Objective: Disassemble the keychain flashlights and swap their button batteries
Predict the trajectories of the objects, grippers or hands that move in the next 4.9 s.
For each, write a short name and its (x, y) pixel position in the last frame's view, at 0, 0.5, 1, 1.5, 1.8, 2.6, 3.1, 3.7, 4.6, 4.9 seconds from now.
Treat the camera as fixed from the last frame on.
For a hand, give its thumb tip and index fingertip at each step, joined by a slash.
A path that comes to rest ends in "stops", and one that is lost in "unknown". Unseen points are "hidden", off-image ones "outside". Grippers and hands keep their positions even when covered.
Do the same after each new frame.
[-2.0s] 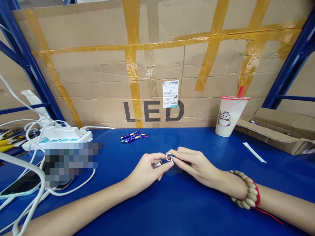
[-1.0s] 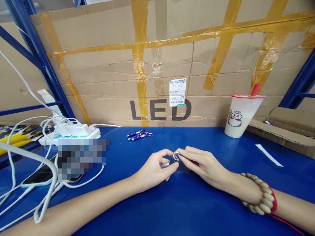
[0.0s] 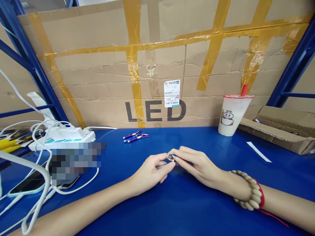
silver flashlight body: (160, 166) (156, 165) (157, 160) (161, 167) (158, 158) (162, 160) (160, 161) (161, 159) stops
silver end cap with keychain clip: (171, 157) (178, 149) (187, 145) (179, 148) stops
left hand: (177, 164)/(178, 168) (174, 159)/(173, 162) (172, 159)/(171, 159) (176, 170)/(177, 171) (169, 161)/(171, 158) (168, 161)/(172, 158) (165, 162)/(169, 156) (166, 157)/(171, 156) (158, 158)/(167, 157) (158, 158)/(166, 160)
right hand: (177, 159)/(170, 161) (179, 147)/(174, 143) (188, 142)/(183, 140) (178, 167)/(172, 167) (178, 154)/(176, 156) (180, 152)/(176, 152) (180, 152)/(177, 153) (180, 151)/(177, 153) (176, 164)/(176, 164) (179, 155)/(176, 156)

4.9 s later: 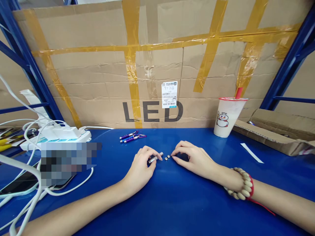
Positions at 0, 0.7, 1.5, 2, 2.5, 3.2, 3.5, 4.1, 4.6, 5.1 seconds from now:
silver flashlight body: (156, 157) (158, 160) (158, 160) (159, 151) (158, 153) (160, 150) stops
silver end cap with keychain clip: (174, 148) (174, 148) (174, 148) (174, 148) (171, 151) (168, 156) (171, 156) (172, 152) (173, 149) (173, 149)
purple keychain flashlight: (131, 139) (131, 139) (131, 139) (131, 139) (131, 139) (135, 146) (141, 145) (159, 161) (155, 163) (156, 162)
purple end cap with keychain clip: (142, 136) (142, 136) (142, 136) (142, 136) (142, 136) (142, 142) (150, 143) (167, 154) (166, 163) (171, 160)
left hand: (154, 159)/(162, 160) (156, 164)/(162, 167) (160, 163)/(163, 165) (161, 164)/(165, 151) (152, 154)/(153, 143) (138, 144)/(136, 144) (146, 142)/(145, 144) (168, 155)/(168, 153) (166, 156)/(168, 160) (163, 156)/(164, 164)
right hand: (175, 155)/(172, 156) (180, 152)/(178, 151) (173, 165)/(168, 164) (172, 165)/(165, 160) (175, 156)/(178, 159) (172, 161)/(175, 164) (172, 158)/(170, 156) (169, 161)/(165, 156) (167, 161)/(168, 162) (168, 164)/(162, 158)

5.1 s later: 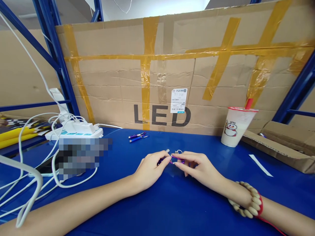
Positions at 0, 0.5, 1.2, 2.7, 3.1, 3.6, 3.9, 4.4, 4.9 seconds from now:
purple keychain flashlight: (165, 161) (171, 164) (168, 164) (165, 161) (167, 162) (163, 158) (162, 161) (161, 160) (164, 160)
left hand: (170, 156)/(171, 165) (170, 159)/(173, 164) (176, 165)/(177, 168) (169, 161)/(173, 159) (168, 161)/(175, 162) (165, 158)/(173, 159) (164, 161)/(172, 162) (161, 161)/(171, 161) (161, 143)/(153, 158)
right hand: (175, 164)/(170, 158) (175, 170)/(176, 174) (178, 163)/(176, 167) (180, 173)/(173, 166) (181, 164)/(174, 161) (180, 164)/(173, 161) (180, 166)/(179, 166) (180, 165)/(175, 163) (182, 149)/(191, 162)

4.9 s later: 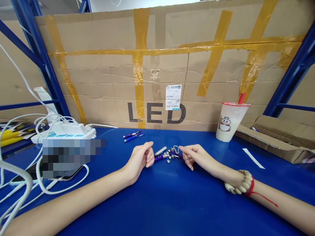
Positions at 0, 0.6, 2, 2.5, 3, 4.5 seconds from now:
blue keychain flashlight: (130, 138) (130, 138) (130, 138) (130, 138) (133, 138) (146, 150)
blue end cap with keychain clip: (140, 134) (140, 134) (140, 134) (140, 135) (140, 135) (153, 147)
left hand: (155, 141)/(147, 157) (143, 136)/(134, 146) (143, 139)/(143, 151) (144, 141)/(149, 145) (141, 144)/(137, 139) (150, 149)/(148, 148)
right hand: (177, 146)/(186, 159) (177, 148)/(189, 158) (176, 150)/(186, 161) (174, 151)/(185, 163) (173, 158)/(185, 171) (172, 166)/(186, 170)

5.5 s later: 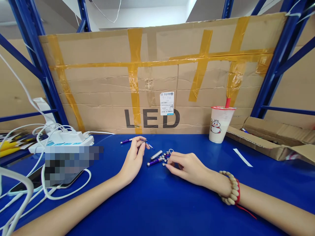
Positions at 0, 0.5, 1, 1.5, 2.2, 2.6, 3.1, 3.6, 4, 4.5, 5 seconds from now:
blue keychain flashlight: (143, 144) (160, 159) (156, 159) (154, 160) (154, 164) (155, 162) (156, 162) (156, 163) (158, 163) (158, 164) (155, 166)
blue end cap with keychain clip: (150, 146) (164, 164) (164, 159) (164, 159) (165, 164) (165, 161) (164, 159) (165, 161) (166, 158) (165, 158) (166, 155)
left hand: (144, 143)/(145, 141) (161, 160)/(166, 159) (163, 160)/(166, 159) (162, 159)/(161, 155) (164, 162)/(168, 166) (163, 161)/(167, 165) (164, 161)/(166, 168) (164, 163)/(165, 170) (166, 165)/(167, 167) (166, 165)/(164, 173) (165, 164)/(164, 168)
right hand: (168, 165)/(171, 168) (166, 173)/(160, 160) (168, 164)/(161, 153) (169, 164)/(159, 154) (167, 169)/(161, 165) (168, 166)/(159, 153) (169, 164)/(161, 157) (169, 166)/(166, 167) (171, 161)/(166, 161) (171, 162)/(163, 158) (170, 158)/(165, 159)

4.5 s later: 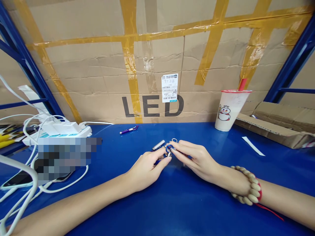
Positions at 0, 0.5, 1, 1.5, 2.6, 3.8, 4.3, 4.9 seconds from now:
silver flashlight body: (159, 145) (159, 145) (159, 145) (159, 145) (159, 145) (159, 145) (160, 144) (153, 140)
left hand: (170, 157)/(167, 165) (169, 155)/(167, 159) (167, 158)/(173, 153) (165, 158)/(171, 146) (170, 156)/(171, 160) (168, 161)/(168, 161) (163, 157)/(164, 153) (160, 155)/(165, 146)
right hand: (175, 153)/(166, 150) (174, 149)/(168, 150) (171, 149)/(166, 150) (173, 147)/(167, 148) (172, 152)/(164, 152) (173, 147)/(166, 147) (177, 148)/(172, 146) (176, 149)/(171, 146)

